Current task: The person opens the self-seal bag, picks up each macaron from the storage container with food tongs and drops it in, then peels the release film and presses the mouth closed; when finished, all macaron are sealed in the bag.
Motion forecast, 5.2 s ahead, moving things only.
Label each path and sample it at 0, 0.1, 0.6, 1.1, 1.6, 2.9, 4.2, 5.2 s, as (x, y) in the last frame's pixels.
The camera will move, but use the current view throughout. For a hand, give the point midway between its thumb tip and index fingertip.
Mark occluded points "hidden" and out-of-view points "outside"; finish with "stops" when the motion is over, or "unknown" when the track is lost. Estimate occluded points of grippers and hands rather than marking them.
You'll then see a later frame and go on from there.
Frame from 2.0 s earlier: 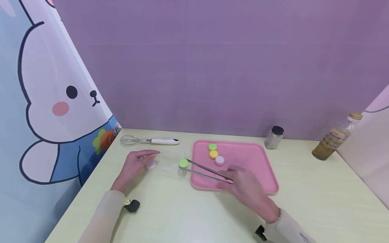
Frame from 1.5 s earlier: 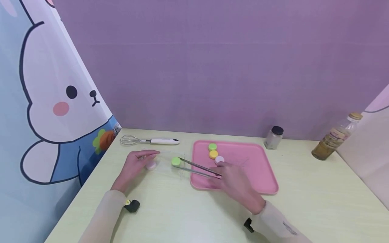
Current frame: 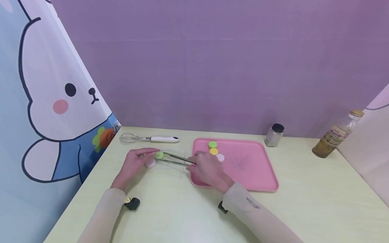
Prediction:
metal food tongs: (185, 162) (185, 162) (186, 162) (195, 165) (215, 176) (262, 191) (254, 177) (251, 175)
right hand: (185, 165) (185, 165) (186, 165) (195, 169) (215, 180) (260, 194) (254, 182) (249, 180)

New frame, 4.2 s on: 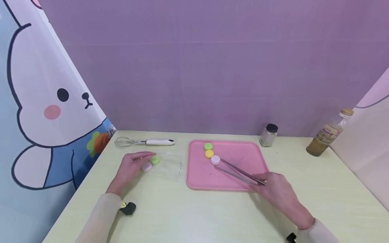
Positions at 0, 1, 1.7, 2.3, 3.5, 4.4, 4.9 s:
metal food tongs: (249, 178) (246, 175) (241, 178) (223, 178) (191, 176) (185, 176) (190, 177)
lavender macaron: (215, 159) (215, 159) (206, 161) (187, 164) (158, 169) (154, 172) (154, 172)
right hand: (249, 182) (244, 181) (239, 182) (222, 181) (189, 181) stops

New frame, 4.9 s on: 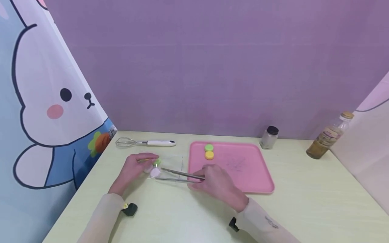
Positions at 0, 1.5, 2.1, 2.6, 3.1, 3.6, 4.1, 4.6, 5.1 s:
metal food tongs: (191, 178) (245, 176) (242, 174) (238, 171) (237, 170) (236, 172) (220, 181) (202, 176) (193, 173)
yellow macaron: (209, 155) (209, 155) (209, 155) (209, 155) (209, 155) (205, 156) (185, 167) (171, 167) (163, 165)
right hand: (188, 183) (244, 180) (242, 178) (237, 175) (236, 175) (236, 176) (219, 184) (202, 181) (192, 177)

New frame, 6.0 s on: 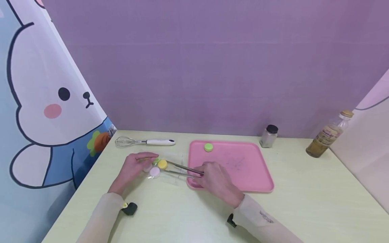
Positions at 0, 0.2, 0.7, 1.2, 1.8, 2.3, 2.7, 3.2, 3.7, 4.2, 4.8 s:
metal food tongs: (191, 172) (194, 173) (209, 176) (233, 173) (243, 167) (238, 164) (235, 162) (234, 161) (236, 164) (229, 174) (212, 179)
green macaron: (208, 147) (208, 147) (208, 147) (208, 147) (208, 147) (208, 147) (208, 147) (208, 147) (207, 149) (196, 160) (178, 169)
right hand: (190, 176) (193, 176) (209, 181) (232, 177) (242, 173) (237, 170) (233, 167) (232, 166) (234, 168) (227, 178) (211, 183)

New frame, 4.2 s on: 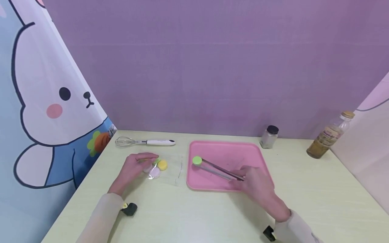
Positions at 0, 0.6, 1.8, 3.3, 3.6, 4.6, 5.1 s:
metal food tongs: (230, 175) (212, 180) (196, 180) (251, 187) (274, 187) (315, 182) (317, 181)
green macaron: (197, 161) (178, 169) (164, 173) stops
right hand: (228, 179) (211, 183) (193, 184) (248, 189) (271, 189) (312, 184) (315, 183)

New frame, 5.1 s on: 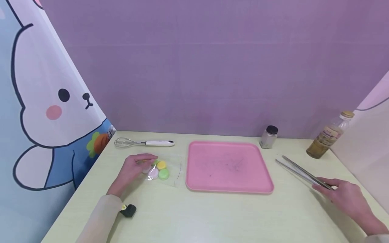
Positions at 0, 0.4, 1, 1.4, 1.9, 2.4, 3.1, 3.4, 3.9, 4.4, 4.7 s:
left hand: (153, 160) (153, 160) (153, 160) (153, 160) (153, 160) (154, 160) (158, 156) (164, 153) (171, 155) stops
right hand: (315, 183) (320, 183) (320, 185) (320, 186) (314, 180) (276, 183) (211, 203) (185, 205) (167, 196) (164, 186) (164, 187)

